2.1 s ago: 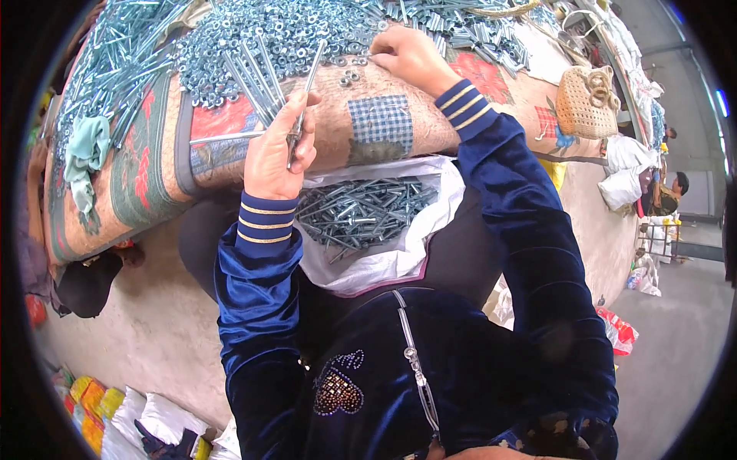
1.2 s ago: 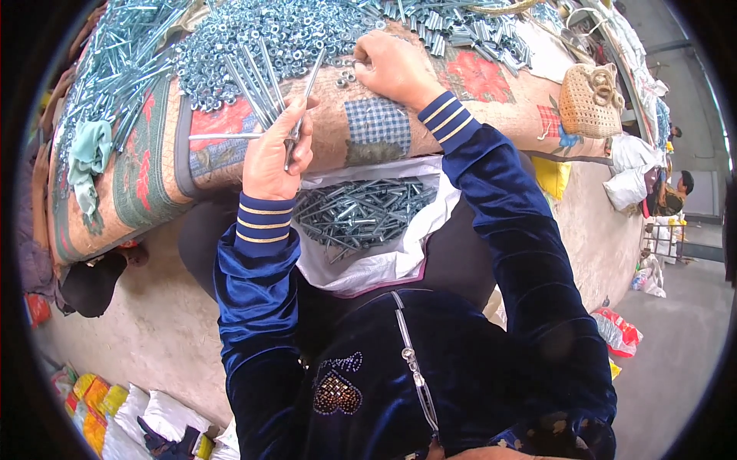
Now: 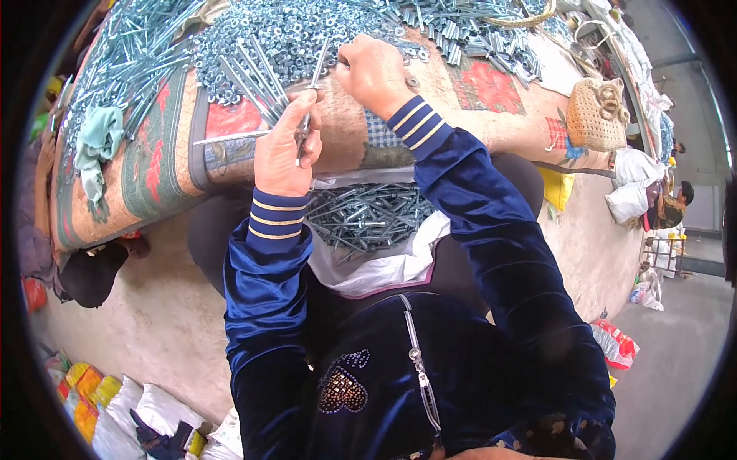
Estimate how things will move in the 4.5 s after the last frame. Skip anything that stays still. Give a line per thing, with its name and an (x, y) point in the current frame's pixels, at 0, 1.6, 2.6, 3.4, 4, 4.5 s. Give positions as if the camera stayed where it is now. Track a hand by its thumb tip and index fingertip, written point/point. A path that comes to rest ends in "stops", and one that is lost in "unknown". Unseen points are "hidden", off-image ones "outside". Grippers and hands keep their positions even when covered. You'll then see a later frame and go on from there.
bunch of long steel bolts: (268, 94) (318, 108) (318, 106) (323, 103) (328, 110) (308, 107)
steel expansion bolt: (314, 86) (380, 90) (381, 86) hidden hidden hidden
steel expansion bolt: hidden hidden hidden (354, 95) (376, 115) (357, 107)
left hand: (305, 98)/(308, 97) (364, 121)/(359, 124) (361, 121)/(355, 124) (352, 116)/(358, 116) (364, 131)/(368, 133) (329, 111)/(340, 115)
right hand: (338, 64)/(347, 61) (386, 71)/(387, 75) (385, 70)/(374, 62) (446, 47)/(460, 40) (420, 80)/(401, 66) (367, 114)/(355, 103)

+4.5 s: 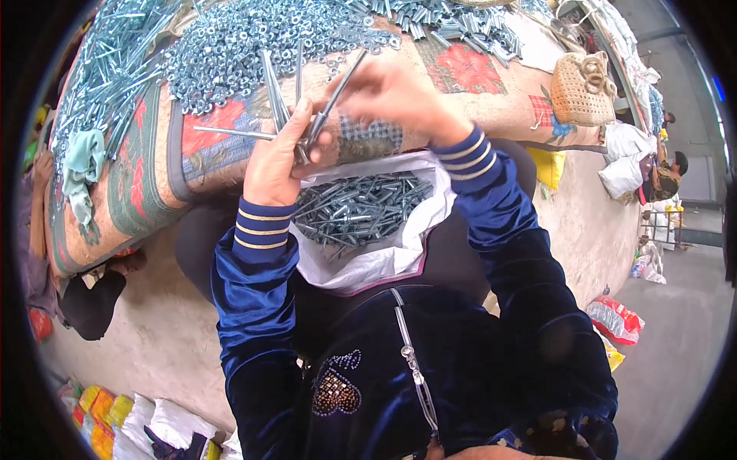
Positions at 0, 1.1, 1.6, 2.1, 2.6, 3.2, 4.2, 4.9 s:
bunch of long steel bolts: (282, 106) (284, 105) (261, 106) (278, 103) (284, 102) stops
steel expansion bolt: (332, 101) (334, 93) (303, 87) (333, 95) (347, 85) (358, 78) (354, 82) hidden
left hand: (304, 108)/(316, 111) (323, 116)/(321, 117) (298, 105)/(296, 99) (318, 120)/(313, 110) (310, 106)/(320, 111) (327, 115)/(326, 119) (333, 122)/(325, 126) (313, 111)/(323, 112)
right hand: (342, 107)/(331, 97) (360, 57)/(358, 44) (343, 65)/(343, 55) (369, 49)/(363, 40) (349, 70)/(345, 74) (369, 65)/(369, 66) (357, 70)/(352, 63) (407, 60)/(407, 46)

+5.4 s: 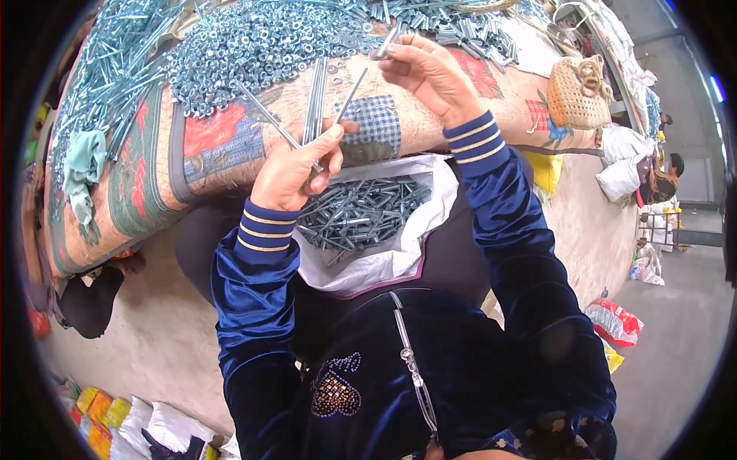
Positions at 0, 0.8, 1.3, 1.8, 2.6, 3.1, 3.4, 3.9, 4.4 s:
bunch of long steel bolts: (312, 115) (273, 103) (257, 107) (264, 107) (255, 106) (280, 107) (284, 106) (218, 118) (244, 105)
steel expansion bolt: (344, 108) (315, 98) (294, 93) (302, 95) (293, 93) (326, 104) (327, 105) (252, 86) (286, 91)
short metal sleeve: (387, 43) (300, 137) (286, 137) hidden hidden hidden hidden hidden hidden
left hand: (338, 128)/(351, 130) (302, 110)/(314, 110) (286, 106)/(295, 108) (299, 110)/(303, 110) (287, 107)/(296, 106) (315, 119)/(318, 116) (322, 121)/(325, 120) (251, 102)/(252, 97) (275, 106)/(276, 103)
right hand: (397, 48)/(385, 42) (379, 56)/(382, 47) (342, 69)/(342, 61) (384, 64)/(382, 58) (362, 57)/(363, 52) (363, 53)/(354, 48) (353, 60)/(346, 46) (294, 69)/(296, 63) (314, 50)/(315, 49)

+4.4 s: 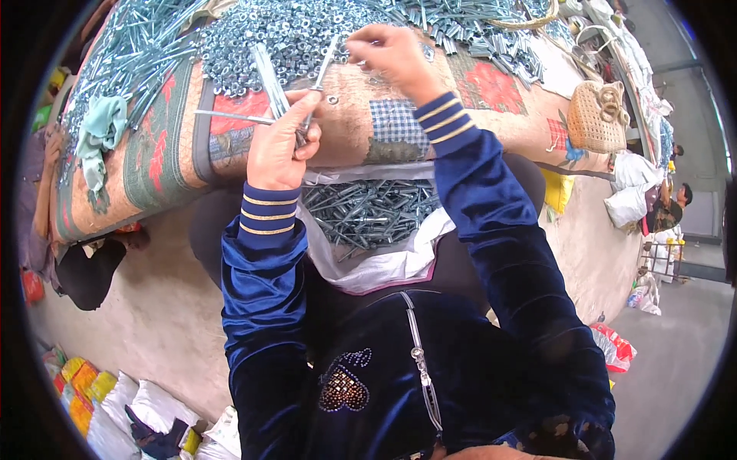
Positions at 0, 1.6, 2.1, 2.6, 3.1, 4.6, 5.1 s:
bunch of long steel bolts: (275, 92) (337, 98) (335, 96) (349, 107) (347, 109) (319, 100) (286, 95)
steel expansion bolt: (319, 83) (396, 85) (399, 83) hidden hidden hidden hidden
steel expansion bolt: hidden hidden hidden hidden (372, 93) (353, 98) (319, 84)
left hand: (307, 96)/(308, 94) (370, 119)/(367, 122) (370, 120)/(367, 125) (366, 124)/(371, 128) (361, 118)/(380, 130) (338, 108)/(352, 111) (313, 99)/(325, 99)
right hand: (348, 47)/(348, 46) (400, 70)/(395, 69) (395, 87)/(385, 77) (395, 102)/(401, 88) (373, 75)/(376, 53) (390, 78)/(384, 76) (391, 74)/(392, 66)

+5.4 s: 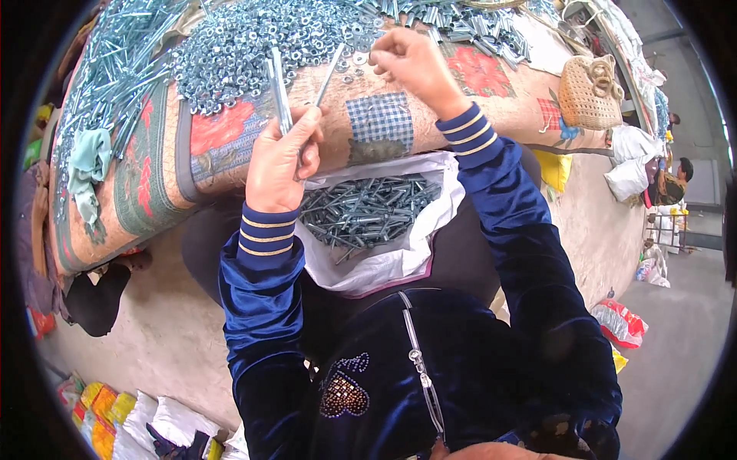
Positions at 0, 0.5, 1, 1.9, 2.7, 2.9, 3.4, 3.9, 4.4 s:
bunch of long steel bolts: (282, 99) (289, 101) (195, 129) (132, 169) (230, 91) (241, 78) (292, 46) (305, 57) (314, 67)
steel expansion bolt: (321, 92) (328, 95) (214, 91) (140, 135) (261, 73) (273, 60) (331, 40) (344, 57) (357, 69)
left hand: (310, 113)/(319, 112) (319, 114)/(330, 112) (217, 106)/(224, 101) (142, 146)/(152, 134) (258, 88)/(265, 88) (267, 74)/(276, 76) (320, 53)/(329, 58) (330, 74)/(335, 79) (336, 80)/(344, 83)
right hand: (375, 60)/(378, 52) (354, 57)/(345, 43) (346, 69)/(344, 64) (241, 107)/(236, 103) (322, 62)/(326, 56) (330, 82)/(336, 72) (351, 90)/(355, 88) (379, 19)/(383, 26) (389, 30)/(391, 25)

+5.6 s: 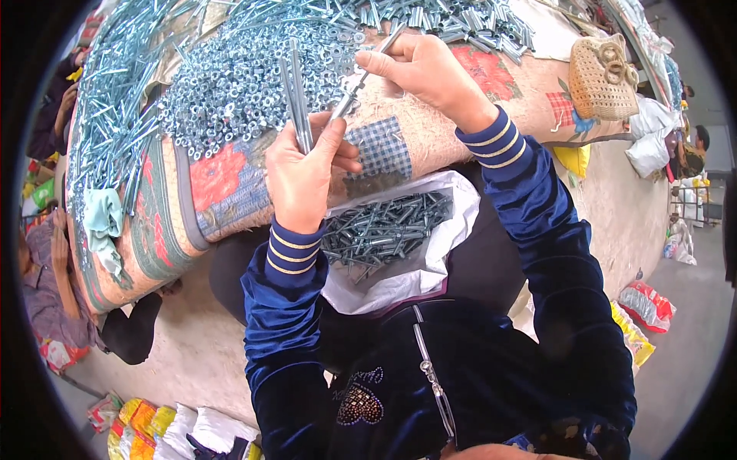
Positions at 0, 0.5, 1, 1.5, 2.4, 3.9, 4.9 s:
bunch of long steel bolts: (299, 103) (301, 108) (307, 106) (265, 103) (297, 106) (310, 123) (288, 113)
steel expansion bolt: (364, 78) (361, 76) (362, 75) (389, 182) hidden hidden hidden
left hand: (343, 122)/(335, 120) (342, 123)/(335, 121) (340, 123)/(336, 123) (292, 118)/(308, 115) (318, 122)/(335, 117) (337, 135)/(349, 126) (312, 119)/(327, 118)
right hand: (355, 70)/(376, 78) (362, 64)/(383, 72) (363, 65)/(355, 60) (380, 111)/(380, 100) (414, 37)/(408, 28) (389, 85)/(382, 56) (364, 86)/(355, 82)

